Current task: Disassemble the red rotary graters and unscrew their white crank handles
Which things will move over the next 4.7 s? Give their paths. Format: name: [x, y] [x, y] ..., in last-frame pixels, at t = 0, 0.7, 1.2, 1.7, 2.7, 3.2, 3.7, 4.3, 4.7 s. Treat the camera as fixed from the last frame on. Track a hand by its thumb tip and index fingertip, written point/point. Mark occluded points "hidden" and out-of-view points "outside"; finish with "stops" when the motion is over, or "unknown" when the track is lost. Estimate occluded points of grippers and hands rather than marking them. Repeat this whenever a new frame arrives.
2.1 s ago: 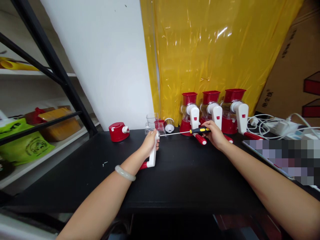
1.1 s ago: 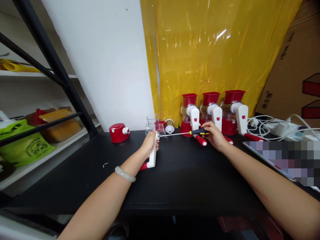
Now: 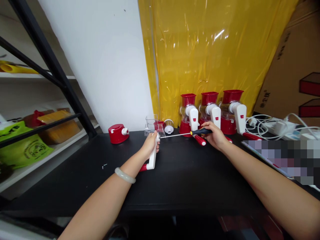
right hand: [187, 130]/[187, 128] [187, 122]/[185, 130] [185, 128]/[186, 130] [186, 128]/[186, 129] [185, 129]/[186, 131] [187, 125]/[187, 129] [183, 128]/[186, 129] stops

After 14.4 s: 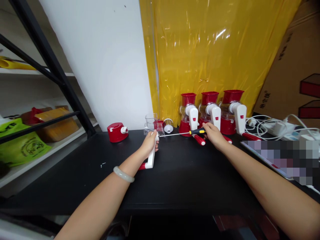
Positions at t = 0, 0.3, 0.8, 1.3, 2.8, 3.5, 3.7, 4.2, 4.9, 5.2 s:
right hand: [183, 125]/[185, 132] [182, 126]/[184, 131] [183, 126]/[184, 129] [185, 125]/[185, 129] [184, 124]/[185, 129] [183, 124]/[184, 129] [183, 125]/[184, 128] [184, 126]/[185, 125] [182, 125]/[185, 131] [183, 124]/[186, 128]

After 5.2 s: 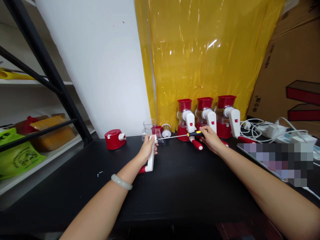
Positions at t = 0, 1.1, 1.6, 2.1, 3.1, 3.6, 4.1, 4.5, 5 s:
left hand: [138, 137]/[136, 140] [142, 139]/[136, 141] stops

